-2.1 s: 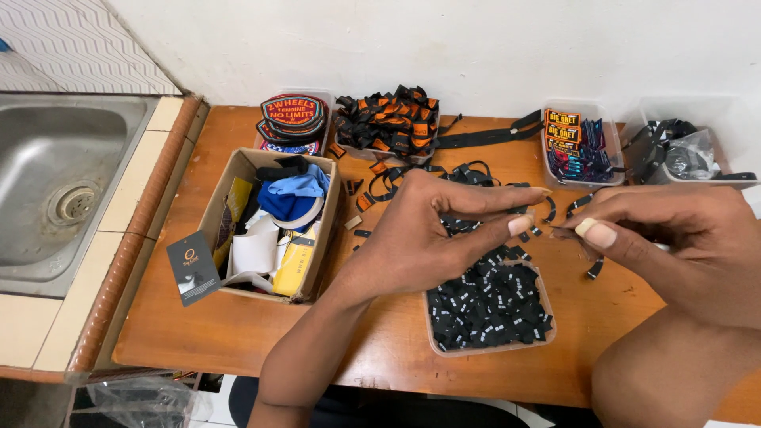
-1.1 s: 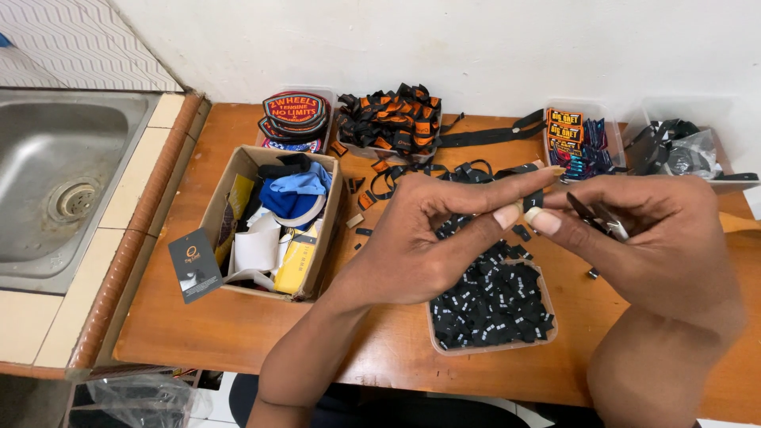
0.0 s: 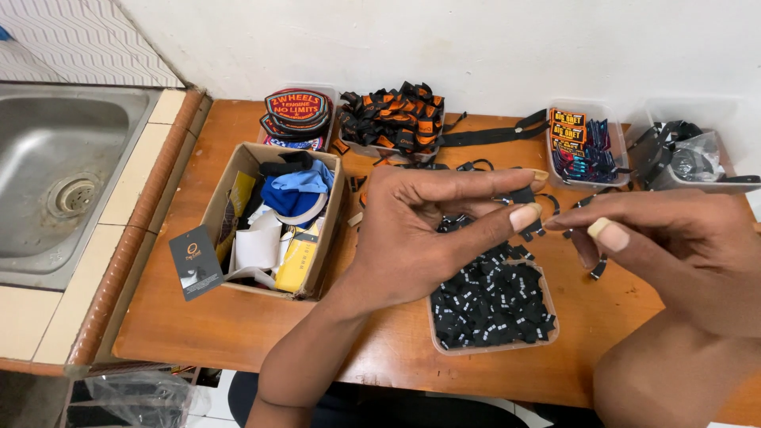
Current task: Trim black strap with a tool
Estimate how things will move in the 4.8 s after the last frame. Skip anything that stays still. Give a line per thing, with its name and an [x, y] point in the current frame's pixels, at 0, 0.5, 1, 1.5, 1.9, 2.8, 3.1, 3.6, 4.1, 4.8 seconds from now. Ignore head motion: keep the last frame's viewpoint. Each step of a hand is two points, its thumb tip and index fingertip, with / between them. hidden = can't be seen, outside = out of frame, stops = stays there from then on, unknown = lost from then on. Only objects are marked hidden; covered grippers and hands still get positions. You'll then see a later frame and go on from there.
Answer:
short black fabric strap: [527, 214] [532, 227] [532, 229] [531, 230] [530, 229] [531, 225] [533, 218] [538, 215] [530, 223] [533, 219]
thread snips with black blades: [601, 234] [605, 257] [603, 258] [602, 260] [602, 258] [610, 281] [609, 247] [606, 233] [595, 265] [608, 243]
left hand: [528, 214]/[530, 176] [536, 234]/[546, 199] [540, 239]/[551, 204] [540, 239]/[550, 208] [540, 237]/[549, 205] [538, 238]/[551, 207] [532, 226]/[549, 202] [529, 229]/[553, 199] [526, 236]/[540, 187] [531, 248]/[555, 172]
right hand: [602, 224]/[560, 218] [567, 255]/[574, 275] [562, 259]/[572, 277] [556, 261]/[534, 259] [555, 260]/[543, 265] [570, 303]/[550, 291] [548, 250]/[543, 239] [543, 234]/[554, 227] [523, 281]/[542, 277] [584, 230]/[577, 261]

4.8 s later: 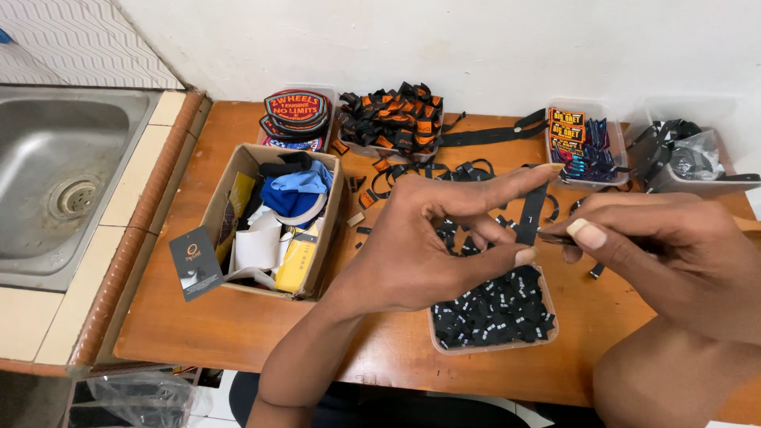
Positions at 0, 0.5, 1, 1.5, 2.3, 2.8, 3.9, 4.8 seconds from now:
thread snips with black blades: [606, 241] [606, 250] [604, 250] [606, 251] [635, 254] [631, 253] [612, 240] [613, 240]
left hand: [528, 247]/[552, 171] [523, 254]/[559, 179] [525, 257]/[557, 179] [529, 257]/[558, 178] [534, 239]/[557, 208] [532, 241]/[554, 203] [538, 249]/[556, 203] [537, 248]/[557, 193]
right hand: [582, 229]/[576, 260] [560, 240]/[576, 267] [560, 240]/[573, 269] [555, 242]/[578, 267] [611, 241]/[574, 242] [600, 239]/[569, 242] [564, 220]/[592, 262] [563, 220]/[590, 257]

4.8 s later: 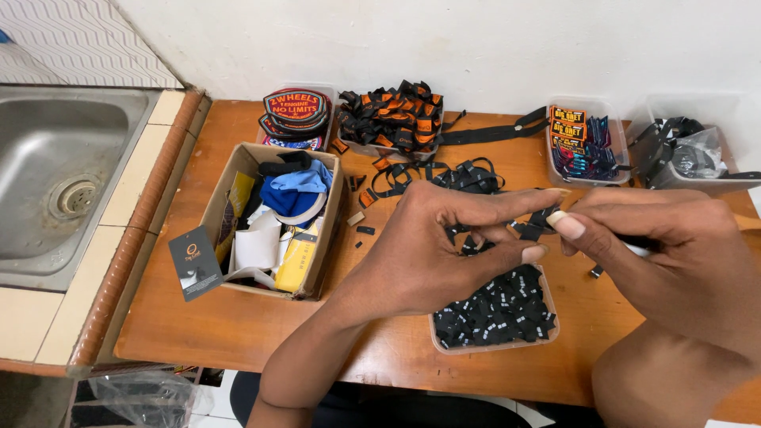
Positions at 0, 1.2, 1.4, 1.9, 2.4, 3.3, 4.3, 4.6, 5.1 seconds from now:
short black fabric strap: [539, 221] [537, 212] [536, 212] [542, 213] [546, 216] [547, 215] [547, 216] [543, 222] [541, 243]
thread snips with black blades: [615, 239] [640, 249] [632, 249] [621, 231] [612, 233] [610, 235] [612, 237] [613, 239] [609, 249]
left hand: [538, 247]/[558, 192] [540, 226]/[553, 199] [541, 228]/[552, 185] [535, 239]/[556, 180] [535, 245]/[558, 185] [530, 244]/[559, 182] [534, 250]/[561, 182] [540, 252]/[561, 192] [539, 279]/[543, 223]
right hand: [564, 219]/[591, 256] [606, 234]/[577, 238] [598, 235]/[574, 243] [594, 208]/[582, 242] [583, 205]/[582, 250] [573, 215]/[583, 256] [571, 217]/[589, 258] [571, 217]/[596, 264] [568, 235]/[588, 274]

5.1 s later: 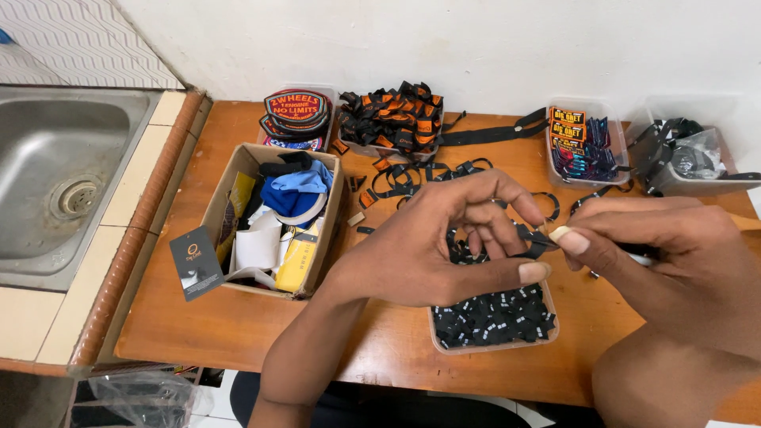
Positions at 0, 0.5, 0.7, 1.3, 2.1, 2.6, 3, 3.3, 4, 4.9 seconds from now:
short black fabric strap: [539, 243] [543, 247] [543, 247] [542, 250] [545, 255] [543, 247] [526, 229] [520, 223] [528, 242] [529, 241]
left hand: [536, 277]/[540, 222] [475, 157]/[405, 216] [467, 151]/[411, 216] [390, 163]/[414, 180] [536, 261]/[549, 209] [537, 277]/[583, 211] [533, 249]/[559, 204] [521, 244]/[553, 185] [534, 277]/[565, 209] [531, 272]/[566, 205]
right hand: [566, 234]/[585, 273] [575, 226]/[589, 268] [577, 226]/[591, 269] [576, 228]/[593, 272] [580, 233]/[585, 272] [578, 237]/[588, 269] [576, 242]/[559, 251] [592, 230]/[578, 257] [566, 241]/[576, 271] [559, 247]/[567, 264]

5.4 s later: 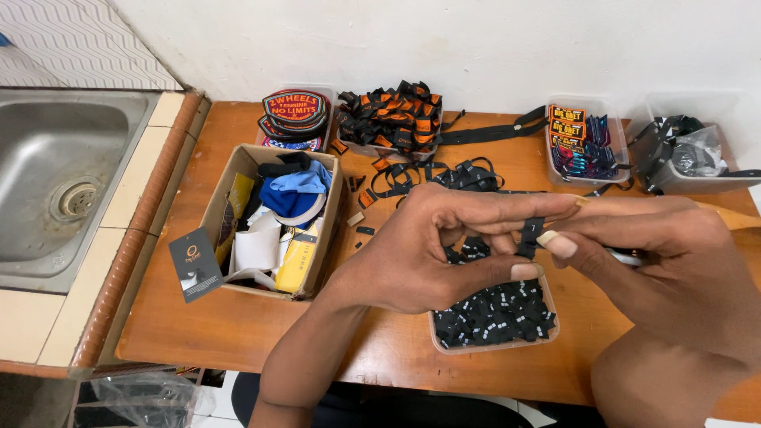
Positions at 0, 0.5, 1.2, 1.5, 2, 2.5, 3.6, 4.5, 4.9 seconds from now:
short black fabric strap: [530, 237] [531, 238] [535, 219] [543, 217] [528, 214] [521, 221] [511, 194] [514, 182] [548, 208]
thread snips with black blades: [602, 248] [603, 249] [631, 250] [623, 233] [605, 240] [599, 256] [610, 236] [632, 214] [632, 209]
left hand: [537, 270]/[568, 200] [535, 272]/[569, 201] [538, 279]/[572, 190] [520, 280]/[578, 185] [536, 238]/[559, 177] [526, 229]/[546, 169] [519, 207]/[516, 148] [529, 197]/[499, 146] [530, 209]/[527, 147]
right hand: [558, 241]/[548, 250] [554, 243]/[565, 257] [619, 227]/[578, 236] [563, 236]/[561, 233] [540, 242]/[540, 239] [536, 265]/[546, 260] [552, 231]/[553, 232] [567, 172]/[561, 188] [570, 189]/[570, 204]

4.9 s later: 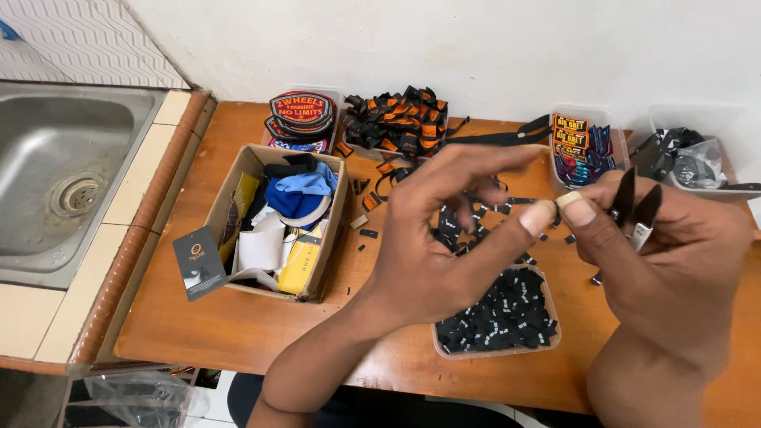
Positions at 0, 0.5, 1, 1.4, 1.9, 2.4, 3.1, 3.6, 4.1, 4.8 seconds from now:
short black fabric strap: [555, 214] [536, 228] [546, 218] [548, 212] [552, 213] [557, 216] [558, 220] [560, 223] [558, 226] [552, 221]
thread snips with black blades: [636, 218] [619, 235] [621, 211] [626, 234] [623, 216] [600, 236] [607, 242] [615, 245] [612, 228] [661, 240]
left hand: [540, 214]/[537, 153] [542, 242]/[541, 233] [539, 227]/[538, 217] [540, 227]/[546, 214] [545, 223]/[542, 219] [548, 227]/[547, 221] [552, 229]/[552, 226] [552, 235]/[551, 229] [552, 238]/[546, 227] [548, 231]/[548, 223]
right hand: [576, 196]/[576, 210] [557, 214]/[560, 229] [592, 198]/[571, 187] [567, 210]/[568, 199] [592, 212]/[575, 186] [599, 218]/[569, 212] [596, 211]/[574, 246] [592, 216]/[577, 247] [603, 229]/[580, 204] [604, 227]/[611, 243]

